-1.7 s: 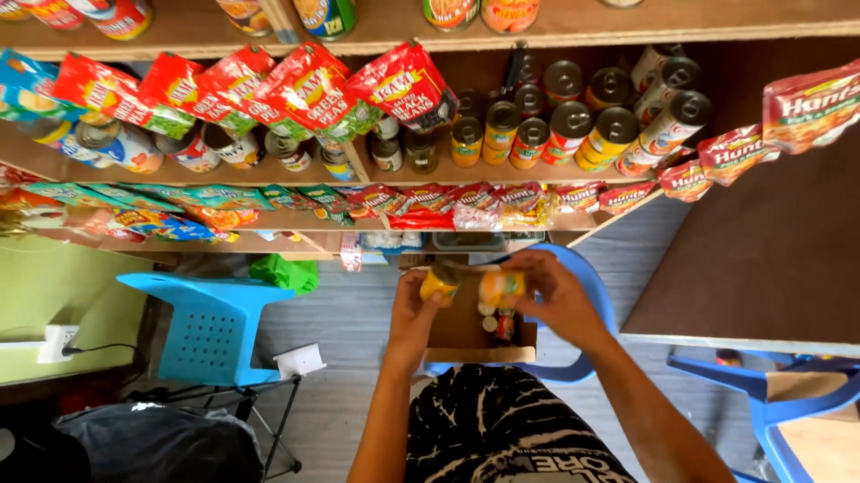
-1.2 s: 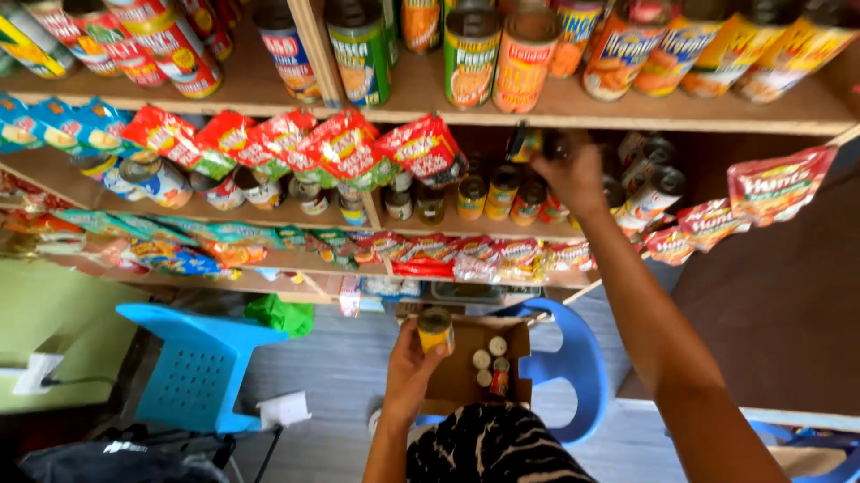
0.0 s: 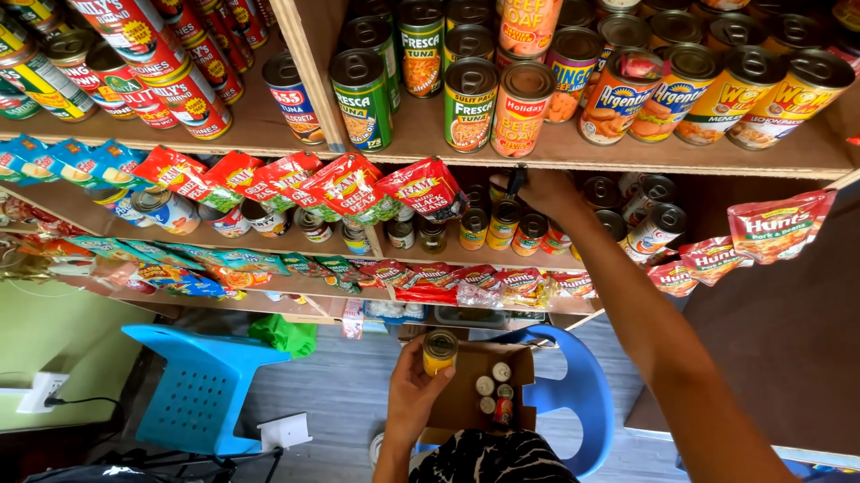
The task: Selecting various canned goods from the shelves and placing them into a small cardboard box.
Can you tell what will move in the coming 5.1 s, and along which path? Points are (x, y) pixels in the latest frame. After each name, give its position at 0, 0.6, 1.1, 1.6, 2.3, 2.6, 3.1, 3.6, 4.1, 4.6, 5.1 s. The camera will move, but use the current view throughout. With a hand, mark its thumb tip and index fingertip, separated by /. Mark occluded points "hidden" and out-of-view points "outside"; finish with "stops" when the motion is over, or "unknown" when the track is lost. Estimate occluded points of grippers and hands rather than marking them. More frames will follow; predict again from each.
small yellow can: (439, 352) (482, 315) (512, 195) (505, 192) (509, 210) stops
small red-orange can: (504, 409) (504, 409) (504, 409) (504, 409) (504, 409) (509, 396) (497, 393) (483, 390) (467, 386) (481, 358) (555, 246)
left hand: (451, 369)/(433, 336) (491, 336)/(468, 304) (470, 345)/(453, 319) (463, 346)/(448, 323) (462, 365)/(455, 350) (452, 390)/(457, 375) (436, 414)/(441, 401) (415, 438)/(421, 423) (452, 407)/(452, 366) (478, 385)/(473, 334) (486, 358)/(472, 319)
right hand: (497, 182)/(516, 180) (489, 336)/(491, 297) (510, 205)/(528, 174) (503, 207)/(522, 175) (516, 318)/(516, 313) (505, 395)/(506, 388) (484, 423)/(495, 407) (485, 413)/(491, 393) (463, 396)/(464, 361) (473, 376)/(491, 337) (544, 265)/(567, 234)

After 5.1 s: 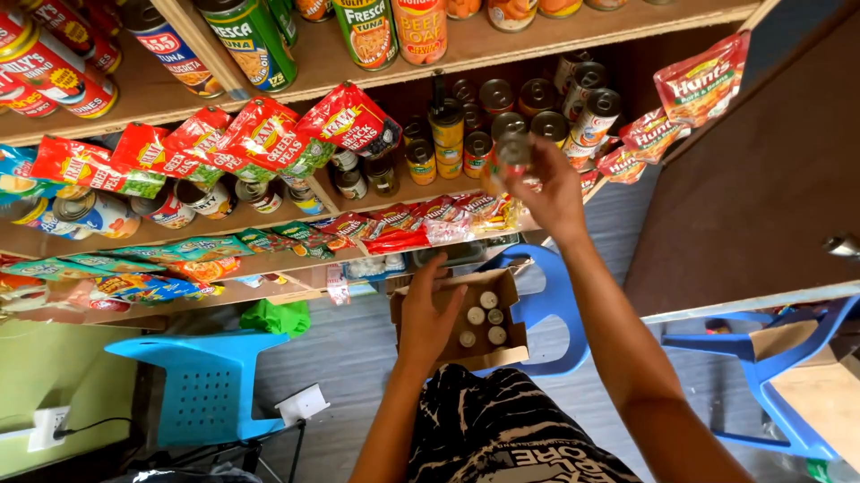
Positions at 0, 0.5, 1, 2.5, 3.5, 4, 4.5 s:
small red-orange can: (513, 154) (485, 92) (479, 98) hidden hidden (463, 107) (463, 107)
Bingo beef loaf can: (466, 339) (466, 339) (466, 339) (472, 340) (437, 326) (421, 319) (452, 265)
left hand: (463, 289)/(441, 253) (444, 300)/(431, 276) (444, 300)/(435, 278) (424, 369)/(417, 354) (427, 343)/(414, 318) (427, 336)/(397, 298) (463, 295)/(440, 248)
right hand: (505, 177)/(523, 136) (478, 99)/(486, 71) (478, 108)/(483, 83) (465, 352)/(476, 332) (450, 352)/(458, 327) (437, 346)/(447, 308) (456, 286)/(477, 238)

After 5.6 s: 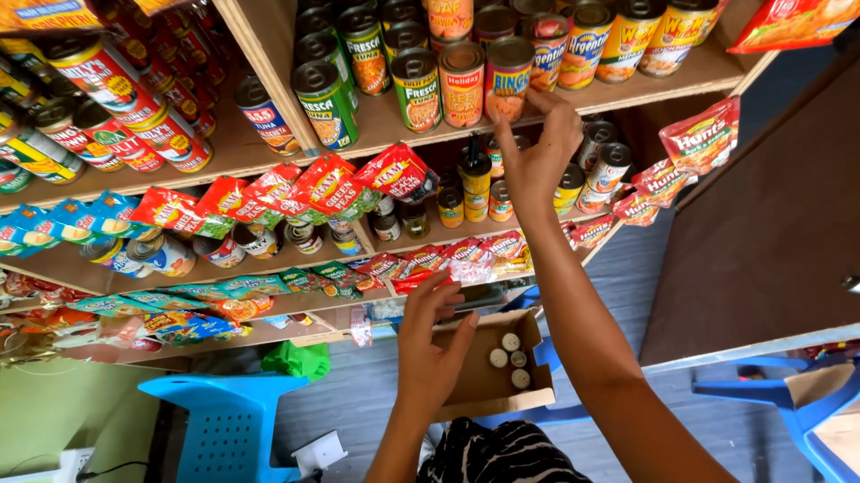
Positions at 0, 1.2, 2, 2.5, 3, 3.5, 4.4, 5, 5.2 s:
Bingo beef loaf can: (508, 81) hidden hidden hidden hidden hidden hidden (527, 101) (527, 101)
short wide yellow can: (520, 378) (520, 378) (520, 389) (501, 376) (508, 374) (514, 373) (485, 375) (418, 379) (401, 374)
left hand: (474, 317)/(459, 285) (464, 428)/(457, 410) (463, 452)/(456, 435) (467, 455)/(460, 439) (471, 458)/(464, 443) (473, 457)/(465, 441) outside/(451, 466) (442, 417)/(409, 372) (432, 405)/(400, 359)
right hand: (497, 116)/(531, 94) (524, 406)/(530, 396) (527, 419)/(528, 411) (512, 387)/(509, 389) (517, 388)/(517, 386) (521, 385)/(525, 388) (488, 378)/(493, 382) (438, 386)/(433, 371) (418, 379)/(413, 355)

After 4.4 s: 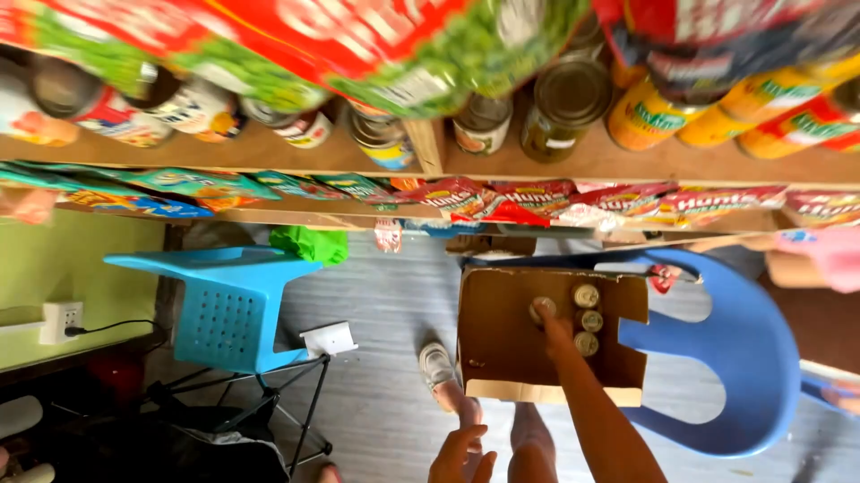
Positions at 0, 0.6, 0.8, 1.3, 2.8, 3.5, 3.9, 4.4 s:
short wide yellow can: (542, 310) (499, 385) (488, 411) (563, 480) outside outside outside outside
left hand: (491, 456)/(481, 431) (512, 472)/(467, 398) outside/(465, 426) outside/(561, 454) outside/(741, 438) outside/(762, 445) outside/(818, 448) unknown
right hand: (537, 304)/(540, 307) (497, 376)/(489, 337) (479, 406)/(470, 339) outside/(554, 369) outside outside outside outside

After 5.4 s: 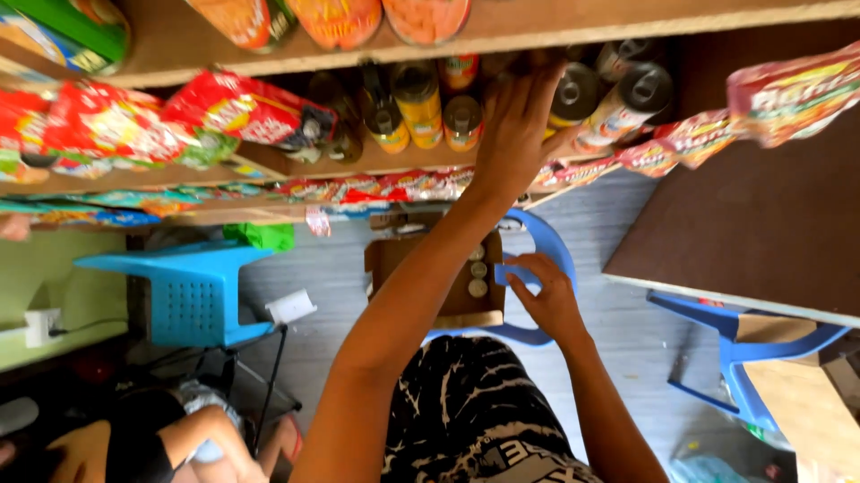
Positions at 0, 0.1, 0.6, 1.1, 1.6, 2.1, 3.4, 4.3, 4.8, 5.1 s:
short wide yellow can: (571, 94) (574, 96) (551, 114) stops
small yellow can: (478, 270) (478, 270) (478, 270) (478, 270) (449, 287) (416, 306) (400, 300) (395, 287) (385, 277) (378, 280)
short wide yellow can: (477, 287) (477, 287) (471, 291) (465, 295) (452, 294) (434, 294) (420, 285) (413, 284) (437, 250) (540, 148)
left hand: (583, 127)/(558, 61) (585, 129)/(558, 65) (491, 263)/(471, 229) (420, 326)/(412, 310) (406, 339)/(397, 325) (401, 321)/(390, 293) (406, 306)/(390, 287) (405, 322)/(375, 275) (395, 314)/(366, 263) (389, 317)/(360, 267)
right hand: (510, 277)/(512, 263) (507, 278)/(508, 266) (475, 287)/(486, 273) (461, 303)/(477, 273) (461, 297)/(466, 274) (408, 320)/(407, 294) (421, 294)/(426, 268) (435, 274)/(416, 251) (439, 274)/(454, 216) (526, 168)/(573, 112)

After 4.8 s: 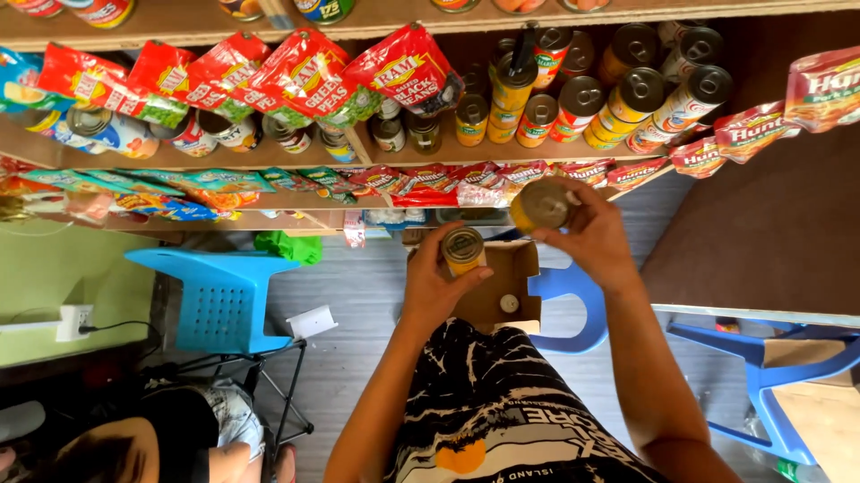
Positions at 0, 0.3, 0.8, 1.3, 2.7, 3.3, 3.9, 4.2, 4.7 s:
small yellow can: (513, 81) (513, 81) (513, 81) (513, 81) (513, 81) (513, 81) (512, 78) (511, 56) (514, 56)
small yellow can: (464, 251) (456, 253) (452, 257) (451, 262) (451, 260) (455, 235) (461, 224) (451, 229) (450, 227)
short wide yellow can: (542, 205) (654, 105) (638, 67) (643, 50) (629, 46) (627, 44) (647, 45) stops
left hand: (489, 273)/(461, 224) (483, 276)/(455, 227) (485, 280)/(457, 231) (483, 285)/(456, 236) (483, 283)/(453, 235) (486, 259)/(457, 213) (492, 246)/(463, 203) (481, 249)/(454, 208) (479, 248)/(450, 208)
right hand: (537, 233)/(551, 180) (628, 132)/(686, 73) (618, 81)/(638, 40) (626, 52)/(646, 15) (612, 43)/outside (601, 57)/(629, 8) (514, 94)/(528, 61) (515, 58)/(533, 12) (511, 54)/(527, 18)

